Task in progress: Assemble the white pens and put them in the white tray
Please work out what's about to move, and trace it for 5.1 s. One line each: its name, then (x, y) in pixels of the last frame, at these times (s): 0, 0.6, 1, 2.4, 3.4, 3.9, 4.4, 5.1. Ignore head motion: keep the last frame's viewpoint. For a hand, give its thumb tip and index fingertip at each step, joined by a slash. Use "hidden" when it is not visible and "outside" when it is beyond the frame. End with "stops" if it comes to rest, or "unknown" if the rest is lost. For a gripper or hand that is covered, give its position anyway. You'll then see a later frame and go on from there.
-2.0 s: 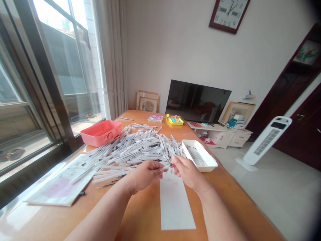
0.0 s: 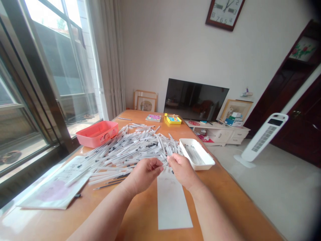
white pen: (164, 164) (145, 163) (144, 162) (149, 163) (153, 163) (160, 166) (196, 150) hidden
left hand: (164, 169)/(163, 172) (152, 151)/(149, 156) (148, 150)/(145, 155) (146, 151)/(143, 155) (151, 150)/(148, 156) stops
right hand: (169, 157)/(172, 166) (167, 167)/(165, 166) (166, 174)/(164, 171) (156, 171)/(157, 172) (158, 167)/(160, 170) (164, 162)/(164, 165) (201, 154)/(200, 156) (198, 160)/(197, 161)

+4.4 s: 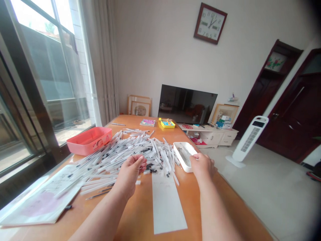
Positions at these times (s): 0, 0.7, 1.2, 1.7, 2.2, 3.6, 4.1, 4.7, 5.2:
right hand: (194, 157)/(193, 158) (192, 163)/(190, 164) (197, 151)/(194, 157) (184, 152)/(189, 164) (186, 152)/(186, 164) (183, 156)/(185, 154) (190, 152)/(189, 152) (181, 157)/(181, 158) (184, 153)/(183, 151)

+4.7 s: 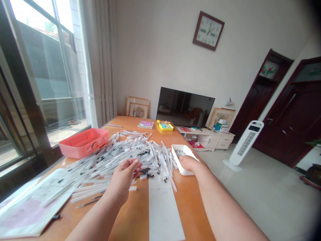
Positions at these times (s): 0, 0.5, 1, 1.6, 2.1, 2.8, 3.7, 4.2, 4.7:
thin black ink refill: hidden hidden hidden hidden (187, 148) (171, 164) hidden hidden hidden
left hand: (141, 159)/(139, 163) (140, 159)/(138, 163) (139, 158)/(138, 162) (139, 158)/(138, 162) (138, 157)/(136, 161) (132, 155)/(129, 157) (134, 158)/(131, 159) (135, 158)/(131, 159) (132, 156)/(129, 158)
right hand: (179, 162)/(179, 163) (183, 157)/(181, 155) (189, 157)/(188, 156) (187, 156)/(186, 155) (191, 151)/(190, 148) (173, 172)/(170, 173) (175, 182)/(173, 181) (175, 181)/(173, 181) (166, 174)/(165, 176)

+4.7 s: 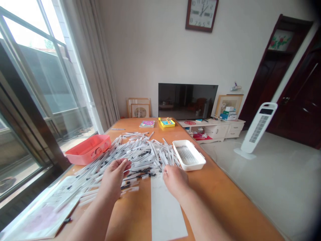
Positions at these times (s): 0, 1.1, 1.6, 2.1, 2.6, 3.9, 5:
white pen barrel: hidden hidden hidden (129, 168) hidden (142, 163) (151, 176)
thin black ink refill: hidden (168, 164) (167, 159) (169, 156) (170, 156) (163, 157) (168, 161)
left hand: (129, 159)/(127, 160) (128, 158)/(126, 160) (126, 158)/(124, 159) (133, 167)/(133, 165) (132, 172)/(135, 171) (139, 161)/(143, 162) (155, 176)/(160, 176)
right hand: (167, 172)/(166, 174) (170, 168)/(170, 171) (168, 163)/(167, 159) (171, 159)/(170, 156) (172, 158)/(171, 155) (166, 162)/(162, 157) (180, 153)/(178, 149)

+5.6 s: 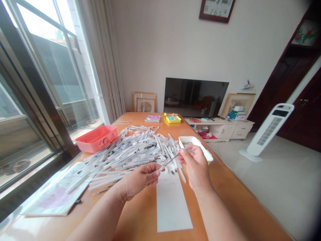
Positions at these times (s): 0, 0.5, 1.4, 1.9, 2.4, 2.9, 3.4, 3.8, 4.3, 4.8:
white pen barrel: (159, 169) (161, 166) (154, 163) (154, 164) (160, 166) (160, 166) (159, 167) (161, 170) stops
thin black ink refill: (172, 159) (165, 162) hidden hidden hidden hidden hidden hidden hidden hidden
left hand: (163, 172)/(166, 175) (161, 169)/(164, 173) (156, 162)/(159, 167) (156, 163)/(160, 166) (159, 168)/(163, 173) (159, 169)/(163, 173) (160, 170)/(164, 174) (163, 173)/(164, 178) stops
right hand: (184, 148)/(186, 147) (171, 155)/(171, 157) (176, 168)/(173, 168) (171, 171)/(170, 171) (169, 163)/(168, 162) (167, 165)/(166, 164) (166, 166)/(164, 165) (165, 165)/(171, 172) stops

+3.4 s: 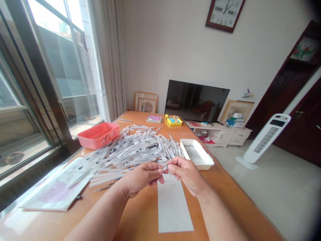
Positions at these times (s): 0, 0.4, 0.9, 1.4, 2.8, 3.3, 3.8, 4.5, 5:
white pen barrel: (164, 167) (166, 170) (166, 169) (166, 170) (167, 169) (163, 166) (144, 164) (141, 161) (140, 161)
left hand: (165, 170)/(168, 175) (168, 173)/(168, 179) (168, 172)/(167, 179) (167, 172)/(167, 178) (166, 174)/(164, 180) (162, 167)/(159, 172) (148, 152)/(146, 156) (140, 150)/(138, 153) (140, 150)/(137, 154)
right hand: (170, 166)/(168, 166) (169, 165)/(175, 173) (169, 164)/(174, 173) (170, 164)/(174, 174) (172, 161)/(176, 172) (174, 158)/(175, 168) (173, 167)/(170, 167) (166, 170)/(159, 164) (168, 171)/(162, 170)

